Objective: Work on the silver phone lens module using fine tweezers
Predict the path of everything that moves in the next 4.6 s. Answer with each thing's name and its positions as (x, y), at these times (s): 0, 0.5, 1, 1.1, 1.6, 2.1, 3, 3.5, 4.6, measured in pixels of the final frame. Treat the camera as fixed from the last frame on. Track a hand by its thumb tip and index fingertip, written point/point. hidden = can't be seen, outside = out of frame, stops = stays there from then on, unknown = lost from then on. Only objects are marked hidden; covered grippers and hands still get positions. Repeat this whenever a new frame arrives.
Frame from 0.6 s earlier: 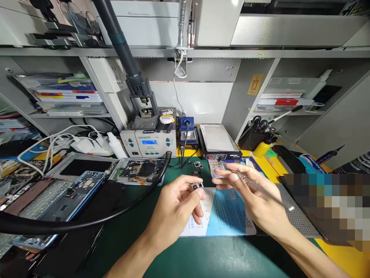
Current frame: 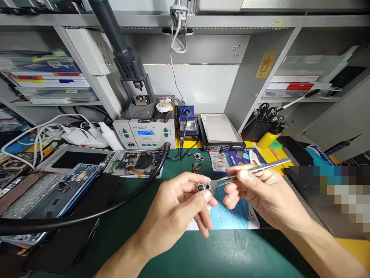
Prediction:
silver phone lens module: (203, 187) (209, 195) (212, 200) (212, 201) (212, 203) (213, 203) (213, 202) (213, 201) (207, 189)
perforated steel tweezers: (252, 171) (251, 176) (246, 176) (245, 176) (242, 177) (240, 178) (241, 178) (247, 178) (257, 178)
left hand: (212, 190)/(212, 185) (218, 203)/(218, 191) (220, 211)/(221, 198) (220, 212)/(221, 199) (222, 211)/(222, 201) (225, 210)/(223, 201) (222, 212)/(224, 202) (220, 207)/(227, 200) (201, 180)/(217, 202)
right hand: (237, 171)/(226, 172) (234, 178)/(233, 185) (230, 179)/(234, 191) (230, 179)/(234, 192) (228, 180)/(232, 195) (228, 181)/(225, 188) (230, 184)/(228, 189) (233, 185)/(229, 188) (234, 184)/(228, 184)

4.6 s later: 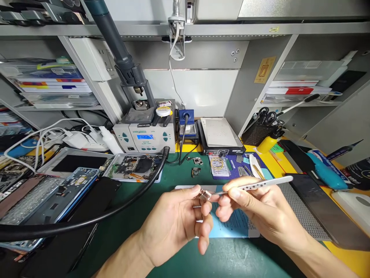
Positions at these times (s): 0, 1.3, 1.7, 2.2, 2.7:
silver phone lens module: (205, 195) (200, 193) (196, 190) (203, 201) hidden
perforated steel tweezers: (254, 186) (259, 205) (246, 186) (266, 188) (263, 192)
left hand: (199, 186)/(214, 210) (196, 183)/(211, 201) (192, 177)/(207, 190) (207, 203)/(212, 215) (211, 203)/(214, 203)
right hand: (232, 192)/(225, 191) (223, 205)/(214, 206) (225, 189)/(220, 189) (240, 193)/(232, 191) (238, 197)/(232, 195)

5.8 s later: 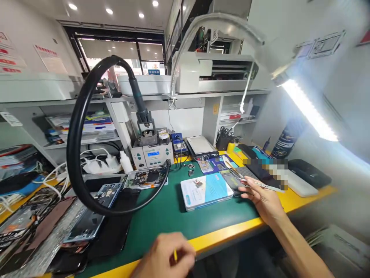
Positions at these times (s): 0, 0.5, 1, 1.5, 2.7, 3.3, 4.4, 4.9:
silver phone lens module: hidden hidden (210, 174) (207, 173) (197, 170) stops
perforated steel tweezers: (261, 185) (265, 192) (248, 168) (214, 165) (220, 156) (215, 154) stops
right hand: (246, 179)/(244, 177) (248, 186)/(243, 183) (232, 162)/(226, 161) (202, 160)/(198, 159) (209, 152)/(205, 155) (208, 151)/(203, 157) (207, 154)/(205, 160) (207, 155)/(205, 157)

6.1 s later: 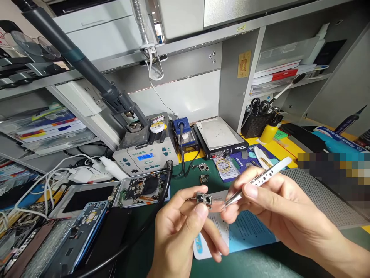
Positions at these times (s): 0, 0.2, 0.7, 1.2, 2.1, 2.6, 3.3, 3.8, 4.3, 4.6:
perforated steel tweezers: (258, 181) (256, 181) (250, 177) (253, 180) (258, 181) stops
left hand: (204, 204)/(211, 193) (203, 203)/(209, 190) (199, 200)/(213, 191) (202, 200)/(213, 192) (207, 206)/(214, 195) (209, 207)/(215, 195) (210, 207)/(215, 194) (210, 207)/(215, 194) stops
right hand: (243, 186)/(237, 193) (241, 185)/(234, 193) (236, 178)/(229, 185) (240, 176)/(236, 187) (239, 181)/(234, 193) (238, 182)/(235, 199) (239, 183)/(236, 193) (239, 182)/(236, 194) (237, 182)/(235, 194) (237, 182)/(236, 198)

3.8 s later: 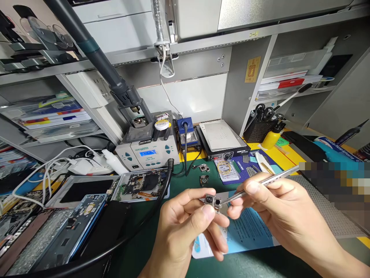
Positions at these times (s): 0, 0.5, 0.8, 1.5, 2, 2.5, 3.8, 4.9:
silver phone lens module: (213, 202) (213, 202) (214, 201) (218, 204) (216, 201) (213, 198) (213, 180) (235, 204)
perforated steel tweezers: (260, 185) (263, 184) (260, 185) (248, 181) (246, 182) (263, 180) outside (309, 255)
left hand: (214, 205)/(219, 193) (214, 205)/(218, 194) (216, 207)/(217, 193) (211, 212)/(223, 197) (209, 213)/(226, 199) (207, 210)/(216, 193) (223, 195)/(217, 166) (228, 204)/(238, 191)
right hand: (244, 183)/(239, 194) (242, 182)/(239, 194) (242, 183)/(239, 199) (233, 174)/(233, 196) (230, 176)/(232, 199) (243, 179)/(239, 187) (274, 204)/(289, 205) unknown

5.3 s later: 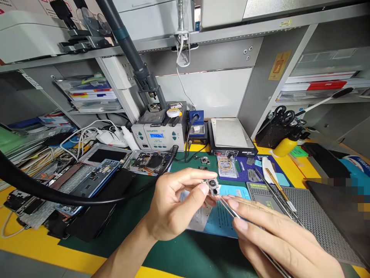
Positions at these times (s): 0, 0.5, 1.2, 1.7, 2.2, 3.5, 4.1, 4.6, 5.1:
perforated steel tweezers: (254, 238) (251, 236) (254, 238) (255, 238) hidden (279, 235) (286, 231) (286, 232) (274, 237)
left hand: (208, 188)/(220, 179) (206, 191)/(223, 184) (206, 198)/(223, 184) (205, 197)/(226, 186) (206, 196)/(226, 185) (205, 193)/(222, 183) (207, 194)/(222, 179) (211, 189)/(227, 180) (208, 189)/(225, 181)
right hand: (244, 237)/(232, 225) (239, 236)/(227, 227) (255, 239)/(230, 225) (258, 230)/(233, 227) unknown

